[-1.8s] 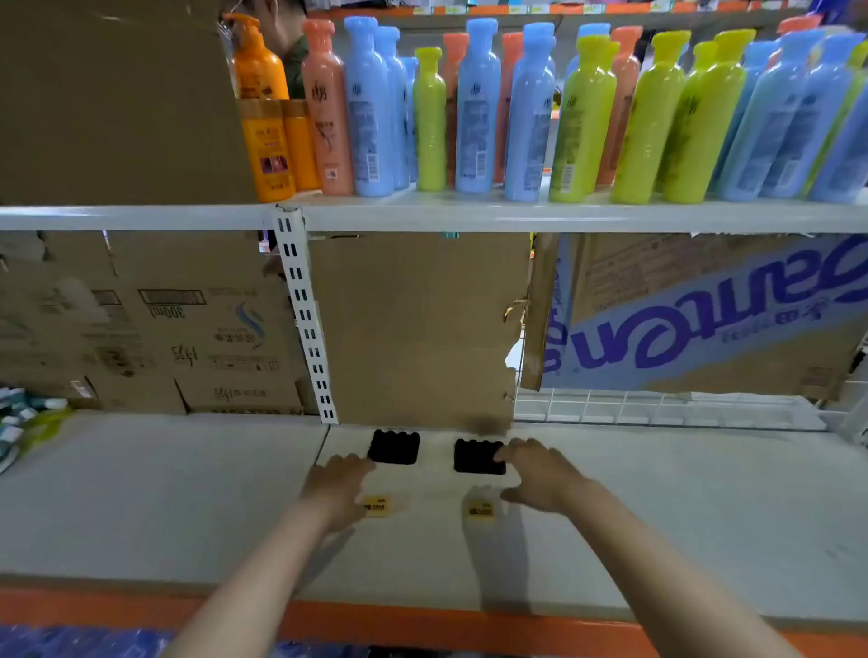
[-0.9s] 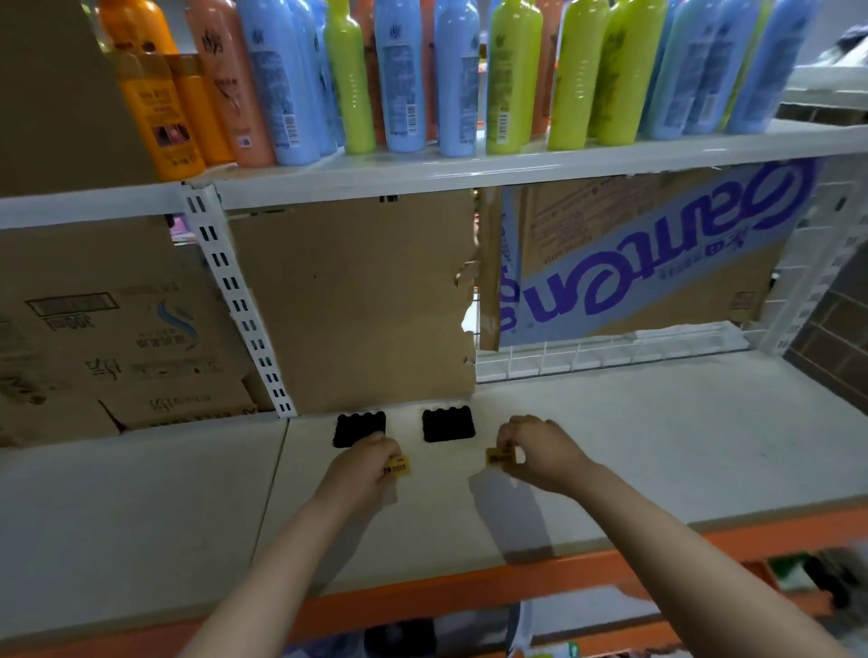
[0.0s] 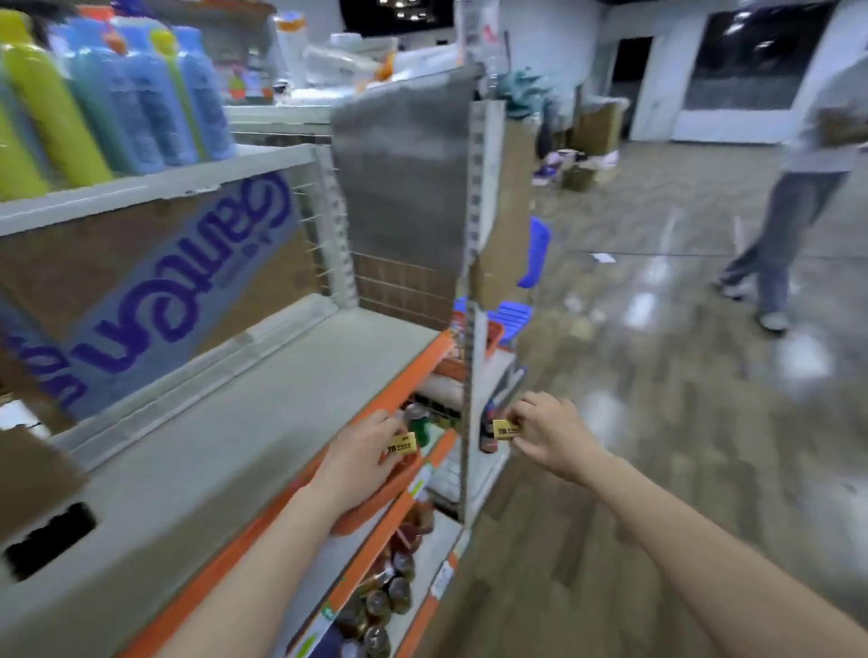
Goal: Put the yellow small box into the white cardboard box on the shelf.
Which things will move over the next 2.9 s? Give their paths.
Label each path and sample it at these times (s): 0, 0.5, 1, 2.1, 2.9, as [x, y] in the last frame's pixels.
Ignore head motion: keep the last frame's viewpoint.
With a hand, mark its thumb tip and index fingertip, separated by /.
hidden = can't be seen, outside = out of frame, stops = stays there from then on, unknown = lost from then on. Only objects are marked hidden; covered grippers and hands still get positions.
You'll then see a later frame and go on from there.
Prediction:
small yellow box: [400, 444] [597, 380] [664, 322] [594, 228] [489, 230]
small yellow box: [506, 429] [696, 394] [750, 332] [630, 213] [499, 215]
left hand: [402, 447]/[405, 430] [599, 383]/[601, 370] [667, 324]/[668, 316] [595, 228]/[590, 227] [488, 233]/[483, 233]
right hand: [510, 434]/[508, 417] [700, 393]/[692, 382] [751, 331]/[745, 325] [630, 216]/[625, 215] [500, 216]/[496, 220]

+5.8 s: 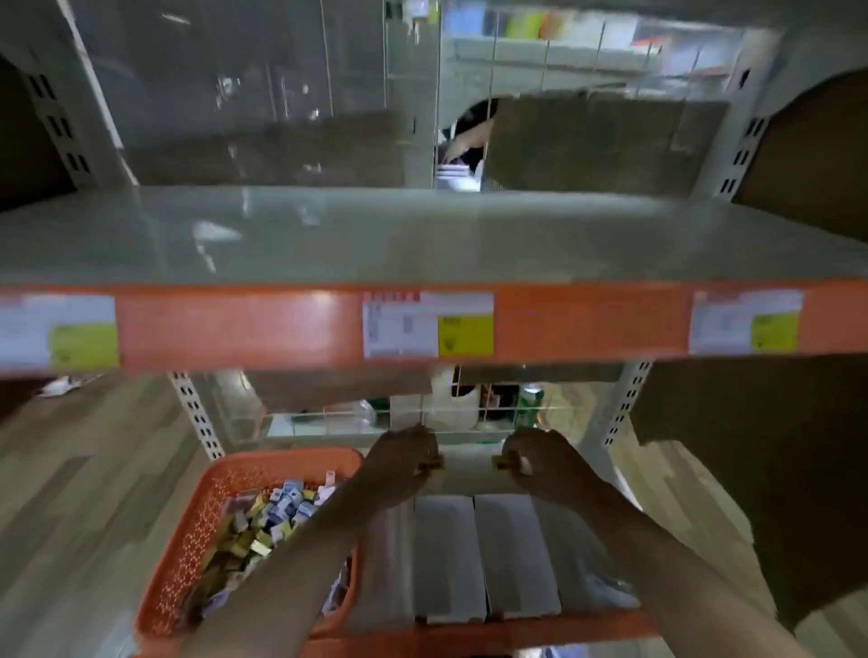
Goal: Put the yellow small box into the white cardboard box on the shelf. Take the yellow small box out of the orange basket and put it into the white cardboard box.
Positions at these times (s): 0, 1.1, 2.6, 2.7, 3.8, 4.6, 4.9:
small yellow box: [430, 464] [439, 511] [483, 503] [509, 499] [498, 511] [507, 508] [507, 508]
small yellow box: [506, 463] [498, 509] [483, 515] stops
left hand: [433, 459]/[434, 444] [443, 516]/[449, 500] [436, 524]/[442, 480] [429, 521]/[435, 484] [427, 526]/[433, 500] [238, 551]/[252, 510] [236, 553]/[254, 514]
right hand: [510, 467]/[508, 454] [498, 518]/[496, 505] [485, 513]/[480, 493] [511, 506]/[506, 487] [509, 502]/[498, 495] [319, 516]/[301, 506] [298, 536]/[278, 526]

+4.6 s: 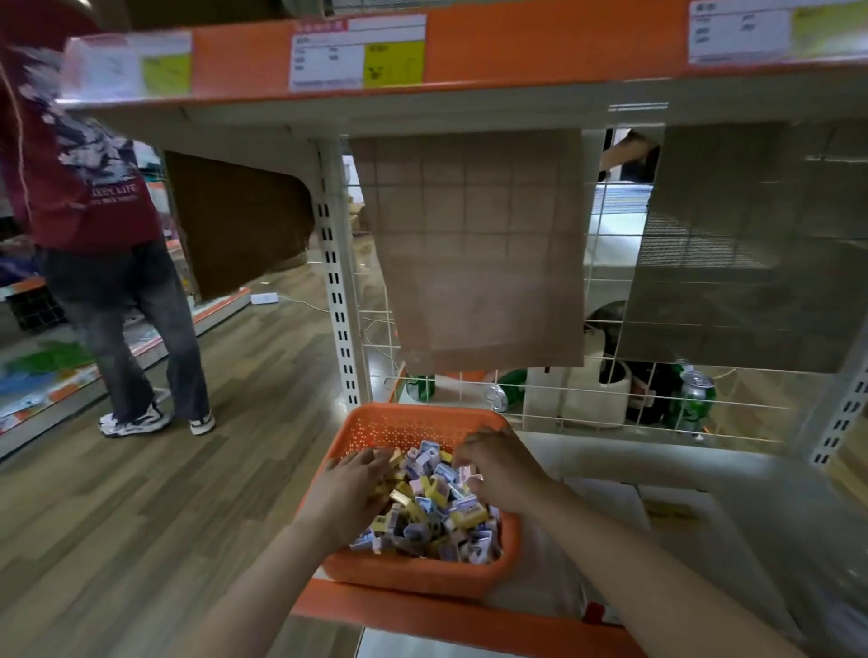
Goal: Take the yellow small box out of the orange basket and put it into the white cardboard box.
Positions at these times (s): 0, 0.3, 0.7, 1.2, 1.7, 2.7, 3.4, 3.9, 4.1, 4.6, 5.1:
small yellow box: hidden hidden [442, 485] [456, 451] [473, 442] [698, 474] [657, 502] stops
small yellow box: hidden hidden hidden hidden hidden [588, 461] [589, 469] [607, 480] [627, 484] [720, 492] [688, 508]
left hand: [389, 484]/[401, 448] [385, 486]/[402, 453] [395, 493]/[416, 479] [402, 503]/[425, 490] [416, 502]/[419, 481] [588, 466]/[581, 445] [592, 470]/[587, 446] [610, 482]/[601, 462] [628, 485]/[622, 464] [694, 552]/[646, 546] [674, 582]/[652, 567]
right hand: [468, 467]/[448, 455] [442, 488]/[421, 476] [453, 489]/[435, 470] [468, 453]/[445, 433] [480, 451]/[460, 418] [705, 496]/[681, 462] [665, 503]/[646, 495] [633, 499]/[623, 458] [630, 490]/[624, 468] [724, 500]/[710, 482] [708, 502]/[694, 497]

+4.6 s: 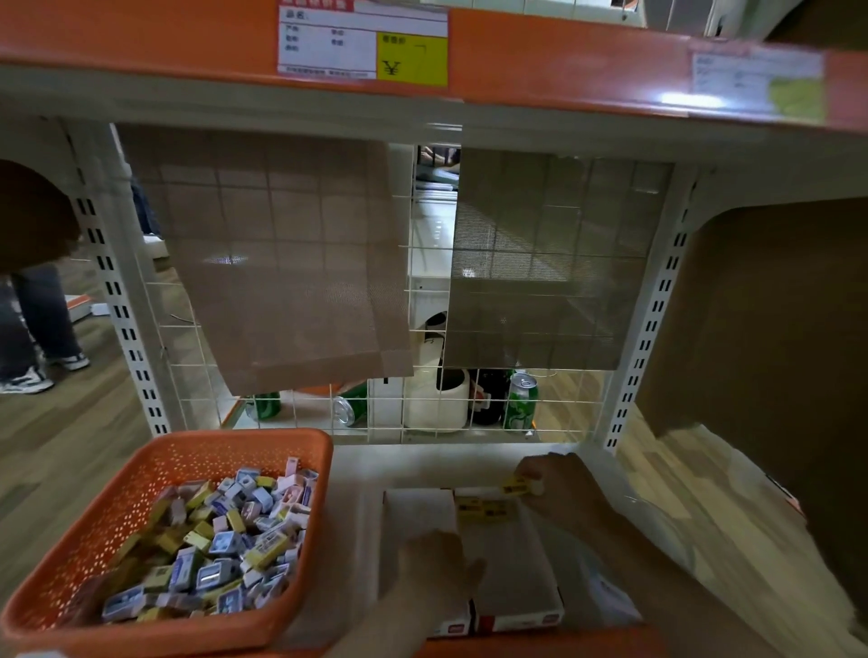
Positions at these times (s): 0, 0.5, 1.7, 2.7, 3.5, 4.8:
small yellow box: [517, 487] [498, 505] hidden hidden hidden hidden
small yellow box: hidden hidden hidden [266, 522] [262, 487] [381, 464]
left hand: [486, 550]/[453, 550] [473, 581]/[462, 569] [398, 476]/[377, 481] [152, 518]/[181, 478] [164, 523]/[194, 492] [304, 508]/[310, 480]
right hand: [519, 494]/[510, 479] [513, 497]/[504, 493] [408, 463]/[408, 458] [274, 536]/[250, 511] [259, 502]/[246, 472] [378, 502]/[365, 454]

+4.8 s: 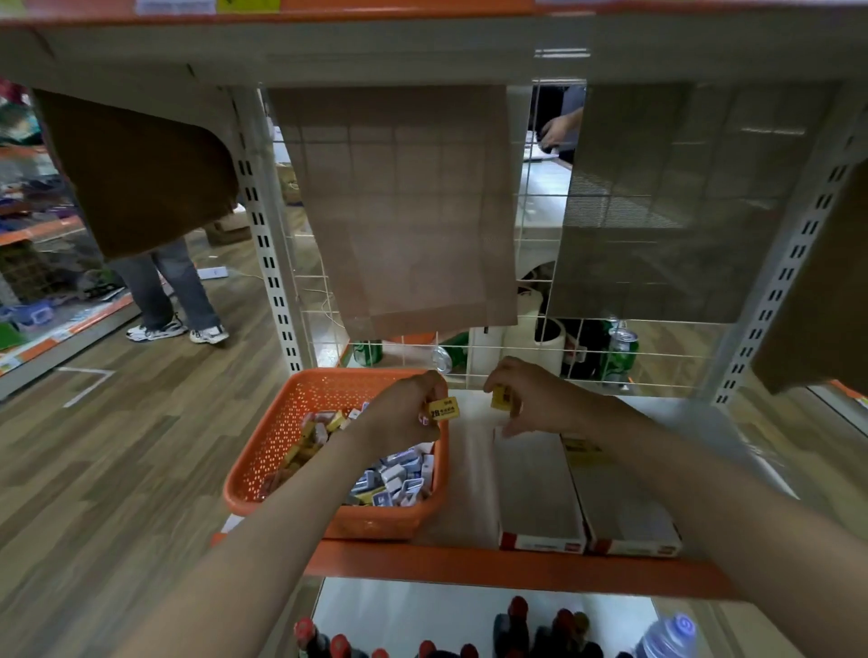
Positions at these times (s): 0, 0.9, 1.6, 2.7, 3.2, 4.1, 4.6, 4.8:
small yellow box: [500, 399] [611, 429] [575, 441] hidden [575, 439] stops
small yellow box: [442, 408] [540, 425] [534, 434] [575, 431] [605, 442] stops
left hand: [437, 431]/[440, 407] [531, 438]/[538, 417] [524, 443]/[532, 425] [569, 441]/[558, 401] [592, 515]/[575, 518] [566, 455]/[536, 473] [324, 419]/[329, 401] [307, 432]/[321, 399]
right hand: [501, 431]/[484, 389] [617, 442]/[611, 428] [583, 441]/[584, 437] [578, 441]/[574, 423] [618, 445]/[604, 434] [561, 407]/[558, 402] [379, 438]/[371, 428] [368, 457]/[360, 445]

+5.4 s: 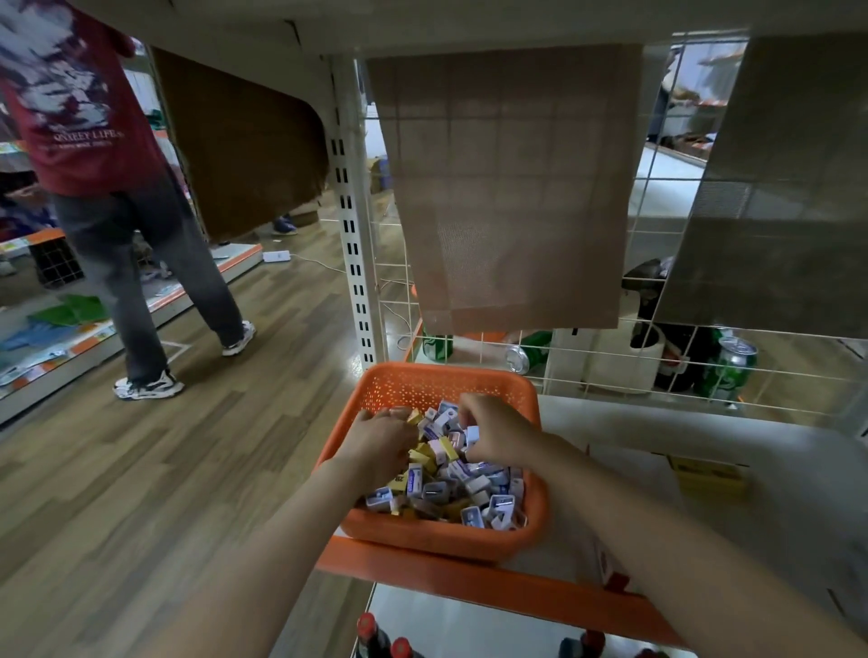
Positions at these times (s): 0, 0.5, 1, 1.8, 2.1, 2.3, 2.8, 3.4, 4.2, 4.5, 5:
small yellow box: hidden hidden hidden [573, 427] [700, 457] [763, 466] [785, 477] [756, 469] [700, 496] [697, 493] [691, 490]
small blue and white box: [471, 436] [480, 435] [481, 439] [651, 427] outside outside hidden hidden hidden hidden hidden
left hand: [409, 442]/[417, 442] [416, 440]/[422, 440] [414, 441]/[418, 436] [581, 440]/[585, 416] [707, 467]/[711, 443] [769, 473]/[774, 445] [793, 490]/[804, 460] [782, 490]/[781, 426] [700, 526]/[677, 529] [703, 531]/[684, 540] [709, 512]/[665, 523]
right hand: [471, 450]/[462, 429] [484, 444]/[473, 426] [485, 446]/[474, 429] [649, 444]/[643, 427] outside outside outside [769, 491]/[766, 465] [700, 502]/[691, 499] [699, 496]/[689, 490] [701, 489]/[701, 486]

